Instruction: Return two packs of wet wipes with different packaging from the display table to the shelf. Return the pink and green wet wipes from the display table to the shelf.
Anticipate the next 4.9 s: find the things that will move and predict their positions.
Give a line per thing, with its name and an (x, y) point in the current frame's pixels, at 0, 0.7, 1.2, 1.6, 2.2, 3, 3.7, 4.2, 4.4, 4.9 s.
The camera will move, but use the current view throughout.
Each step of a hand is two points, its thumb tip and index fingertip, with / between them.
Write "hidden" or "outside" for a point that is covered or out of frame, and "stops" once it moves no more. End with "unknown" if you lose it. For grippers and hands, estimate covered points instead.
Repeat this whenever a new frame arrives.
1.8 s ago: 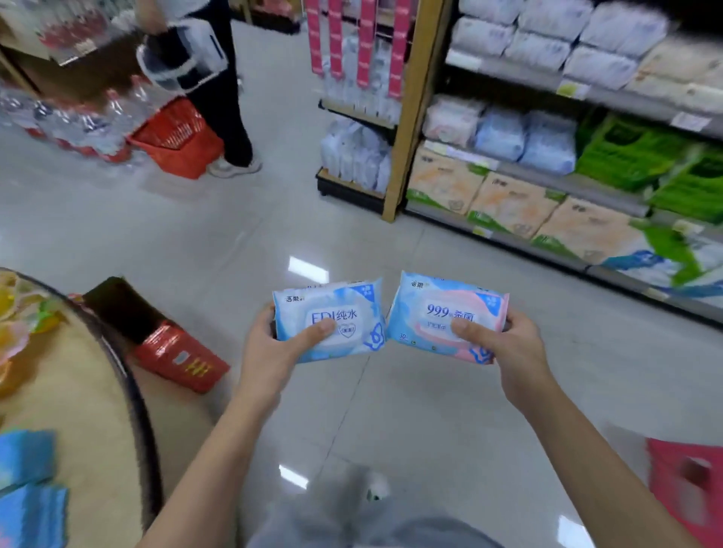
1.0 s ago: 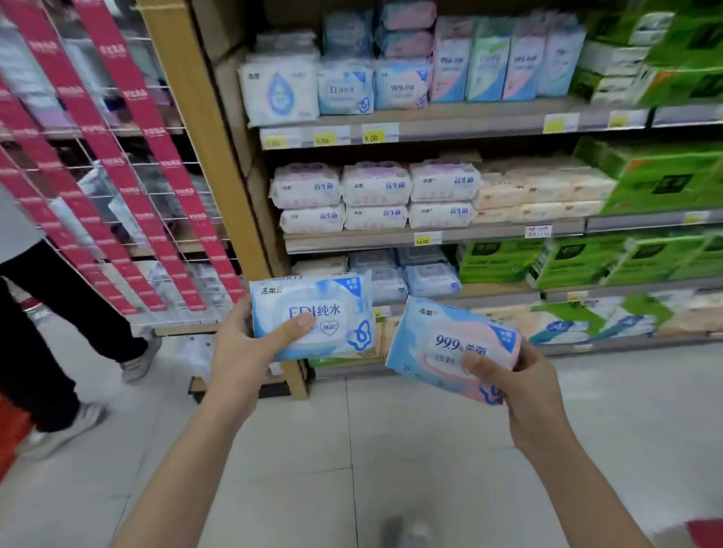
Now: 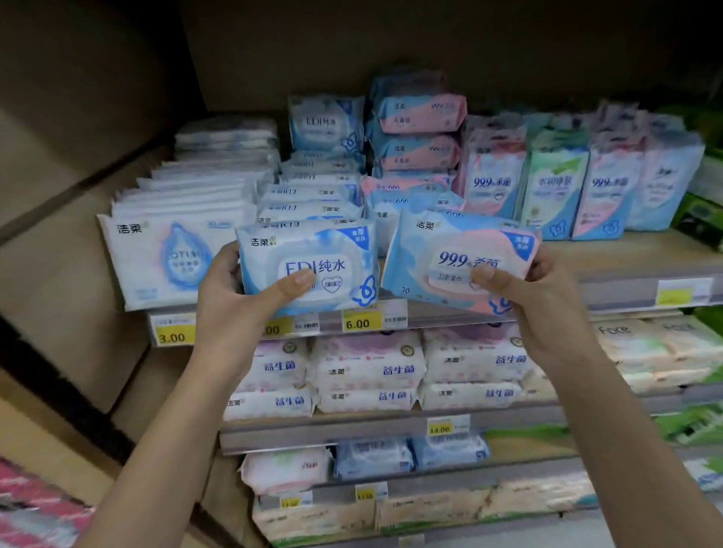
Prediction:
blue and white EDI wet wipes pack: (308, 268) (331, 249) (322, 251) (319, 252) (310, 249) (307, 258) (306, 258) hidden hidden hidden
wide blue and pink wet wipes pack: (461, 262) (441, 242) (429, 245) (426, 244) (429, 245) (429, 245) (429, 245) hidden hidden hidden
left hand: (316, 280)/(279, 246) (334, 256)/(275, 200) (314, 256)/(289, 218) (313, 263)/(296, 228) (298, 263)/(270, 219) (286, 274)/(274, 232) (246, 295)/(243, 273) outside outside unknown
right hand: (484, 283)/(480, 242) (462, 251)/(455, 218) (431, 255)/(454, 219) (423, 251)/(466, 209) (332, 258)/(352, 221) (332, 273)/(344, 227) (337, 286)/(338, 273) outside outside unknown

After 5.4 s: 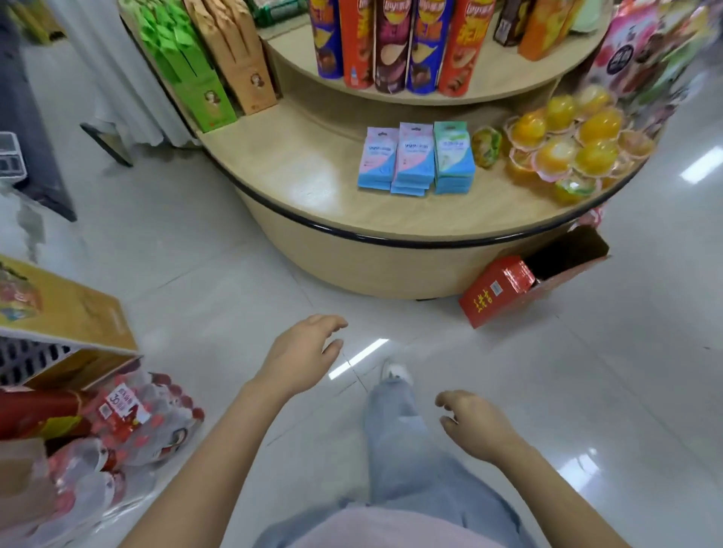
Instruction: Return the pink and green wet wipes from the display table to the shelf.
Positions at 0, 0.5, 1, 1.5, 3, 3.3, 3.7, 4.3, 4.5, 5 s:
slim pink wet wipes pack: (415, 154) (415, 154) (416, 161) (412, 165) (544, 508) outside outside hidden hidden hidden
slim green wet wipes pack: (453, 151) (453, 151) (452, 155) (454, 164) (424, 538) outside hidden hidden hidden hidden
left hand: (338, 335)/(345, 317) (364, 206)/(366, 200) (426, 142)/(397, 142) (417, 155)/(394, 147) (542, 481)/(572, 506) outside unknown
right hand: (446, 413)/(436, 397) (433, 187)/(432, 184) (445, 153)/(477, 145) (443, 158)/(465, 158) (415, 527)/(422, 546) outside unknown

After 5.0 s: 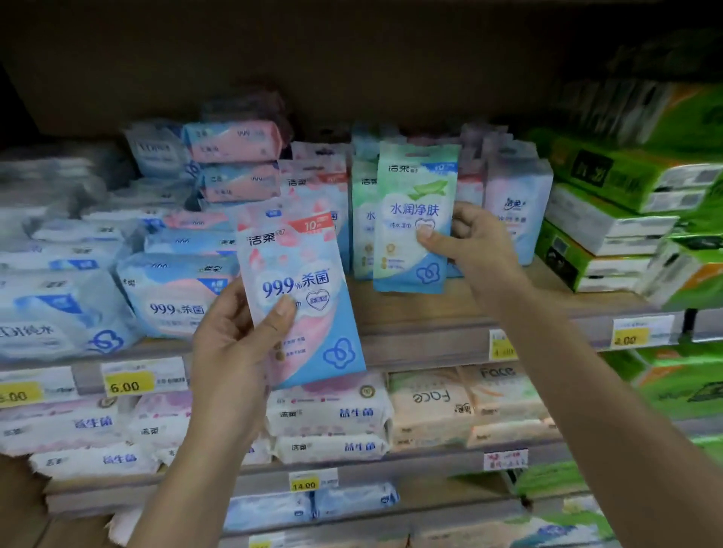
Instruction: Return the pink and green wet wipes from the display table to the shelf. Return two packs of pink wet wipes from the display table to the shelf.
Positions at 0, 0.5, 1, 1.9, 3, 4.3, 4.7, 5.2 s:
slim pink wet wipes pack: (300, 288) (320, 270) (331, 227) (318, 219) hidden hidden hidden hidden
slim green wet wipes pack: (413, 217) (392, 234) (397, 220) stops
left hand: (289, 307)/(282, 269) (319, 282)/(300, 248) (320, 236)/(306, 213) (314, 253)/(272, 198) outside unknown
right hand: (418, 234)/(425, 219) (394, 239)/(426, 207) (345, 251)/(355, 215) (343, 263)/(344, 243) outside unknown

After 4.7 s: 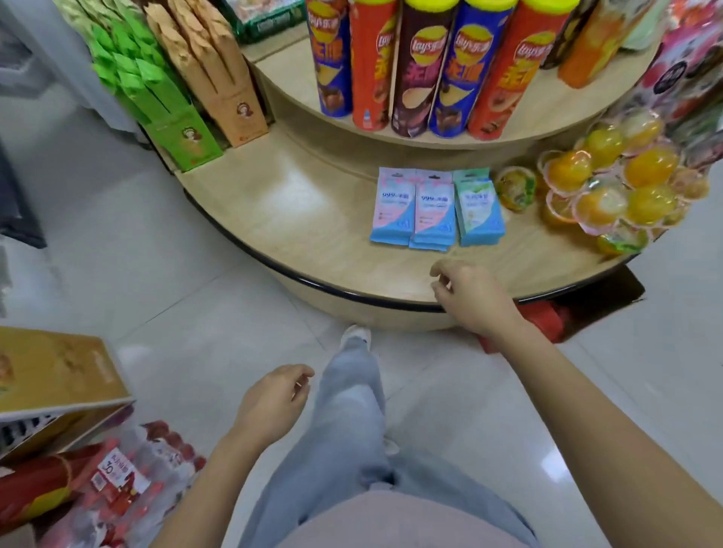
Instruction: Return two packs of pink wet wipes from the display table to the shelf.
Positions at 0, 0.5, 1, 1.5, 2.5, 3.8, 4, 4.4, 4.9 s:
slim pink wet wipes pack: (393, 206) (393, 206) (394, 202) (392, 198) (495, 247) outside hidden hidden hidden
slim pink wet wipes pack: (434, 208) (434, 208) (433, 203) (428, 207) (512, 326) outside hidden hidden hidden
left hand: (305, 373)/(314, 364) (380, 192)/(371, 186) (404, 224)/(386, 221) (396, 207)/(372, 200) (483, 249)/(486, 246) outside unknown
right hand: (435, 277)/(432, 267) (445, 215)/(455, 209) (426, 223)/(447, 213) (426, 219)/(442, 212) (498, 339)/(511, 339) outside outside unknown

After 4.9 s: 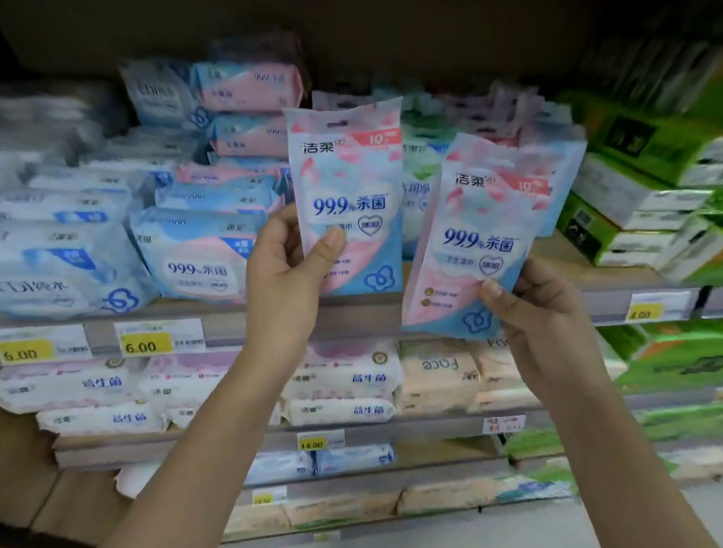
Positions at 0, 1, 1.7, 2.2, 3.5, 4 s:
slim pink wet wipes pack: (477, 240) (484, 194) stops
left hand: (340, 236)/(327, 211) (330, 218)/(287, 176) (345, 240)/(323, 172) (344, 358)/(342, 362) unknown
right hand: (491, 292)/(483, 260) (490, 215)/(507, 197) (479, 221)/(519, 193) (403, 351)/(397, 353) unknown

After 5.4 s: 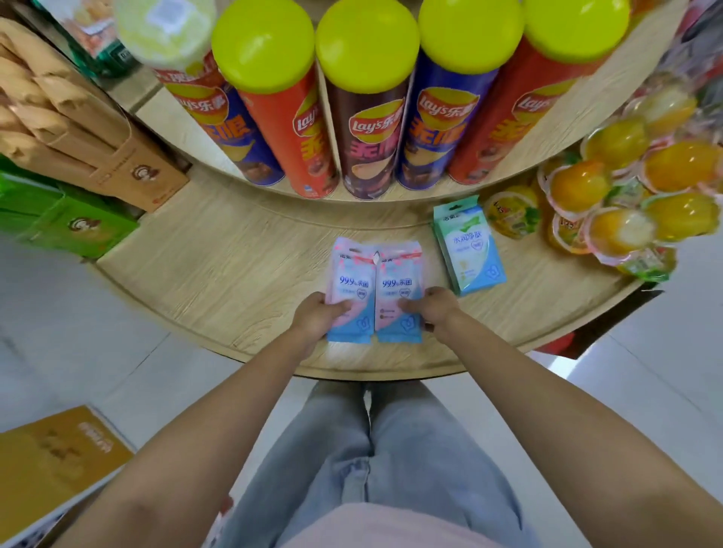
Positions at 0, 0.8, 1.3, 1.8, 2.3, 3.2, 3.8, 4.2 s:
slim pink wet wipes pack: (352, 290) outside outside outside hidden hidden hidden hidden
slim pink wet wipes pack: (399, 292) outside outside outside hidden hidden hidden hidden
left hand: (354, 303)/(345, 306) outside outside outside unknown
right hand: (396, 304)/(408, 305) outside outside outside unknown

